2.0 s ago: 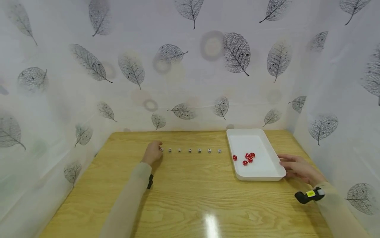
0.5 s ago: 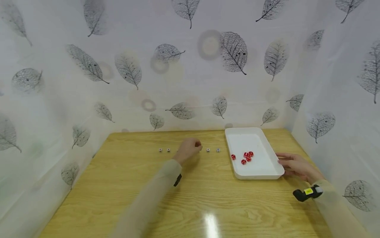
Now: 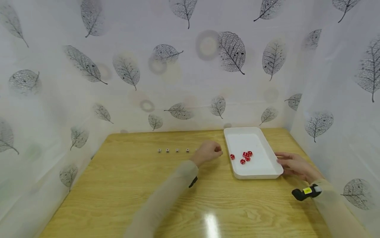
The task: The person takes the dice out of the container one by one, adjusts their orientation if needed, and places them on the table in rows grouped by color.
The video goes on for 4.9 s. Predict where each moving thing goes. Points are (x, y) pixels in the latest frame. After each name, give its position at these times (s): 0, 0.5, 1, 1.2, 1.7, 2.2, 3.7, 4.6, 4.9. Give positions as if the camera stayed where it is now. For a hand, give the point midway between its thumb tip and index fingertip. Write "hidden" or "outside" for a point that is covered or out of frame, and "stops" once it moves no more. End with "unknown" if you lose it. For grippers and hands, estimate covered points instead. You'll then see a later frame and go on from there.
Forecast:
red die: (243, 161) (243, 161) (243, 161) (243, 161) (243, 162) (243, 163) (214, 161) (217, 158) (217, 158)
left hand: (222, 154) (239, 159) (244, 164) (244, 164) (245, 166) (244, 164) (214, 163) (218, 161) (218, 161)

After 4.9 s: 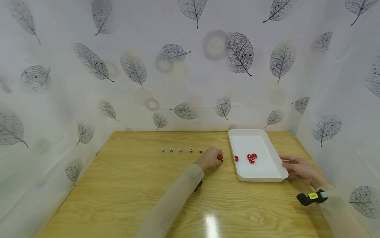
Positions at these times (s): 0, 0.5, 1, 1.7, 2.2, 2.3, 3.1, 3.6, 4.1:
red die: (236, 158) (236, 158) (236, 158) hidden hidden hidden hidden (231, 149) (216, 151)
left hand: (222, 162) (220, 158) (232, 155) (246, 159) (244, 162) (243, 161) (242, 159) (234, 150) (219, 153)

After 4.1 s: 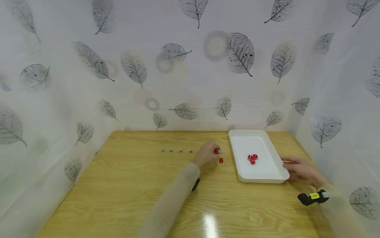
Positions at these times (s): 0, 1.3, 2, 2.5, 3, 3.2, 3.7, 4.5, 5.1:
red die: (216, 151) (208, 157) stops
left hand: (219, 154) (209, 161) (209, 162) (208, 162) (208, 160) (211, 158) (226, 157) (250, 162) (254, 164)

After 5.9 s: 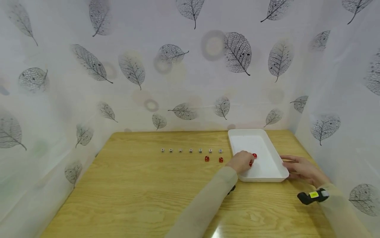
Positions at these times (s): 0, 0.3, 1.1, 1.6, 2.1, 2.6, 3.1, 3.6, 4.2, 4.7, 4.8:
red die: (251, 163) (251, 163) (237, 156) (223, 155) (211, 154) (200, 153) (196, 158) stops
left hand: (251, 167) (252, 167) (240, 159) (225, 158) (213, 157) (201, 156) (197, 161) stops

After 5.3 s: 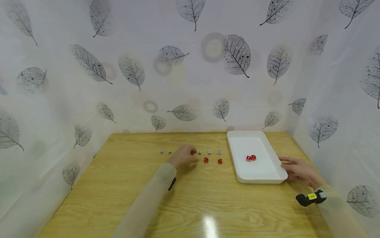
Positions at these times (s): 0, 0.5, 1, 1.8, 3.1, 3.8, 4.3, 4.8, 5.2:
red die: (249, 159) (249, 159) (249, 159) (249, 159) (248, 163) (247, 158) (239, 156) (224, 152) (215, 152)
left hand: (197, 158) (208, 156) (225, 158) (247, 157) (251, 164) (249, 161) (241, 159) (227, 155) (219, 155)

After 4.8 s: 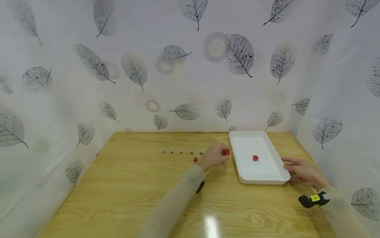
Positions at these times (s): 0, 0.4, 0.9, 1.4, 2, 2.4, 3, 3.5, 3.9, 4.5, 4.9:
red die: (226, 152) (217, 152) (205, 151) (193, 150) (186, 156) (186, 158) stops
left hand: (229, 155) (221, 155) (209, 153) (197, 153) (188, 159) (187, 160) (187, 160) (186, 159) (190, 154) (208, 154) (219, 156)

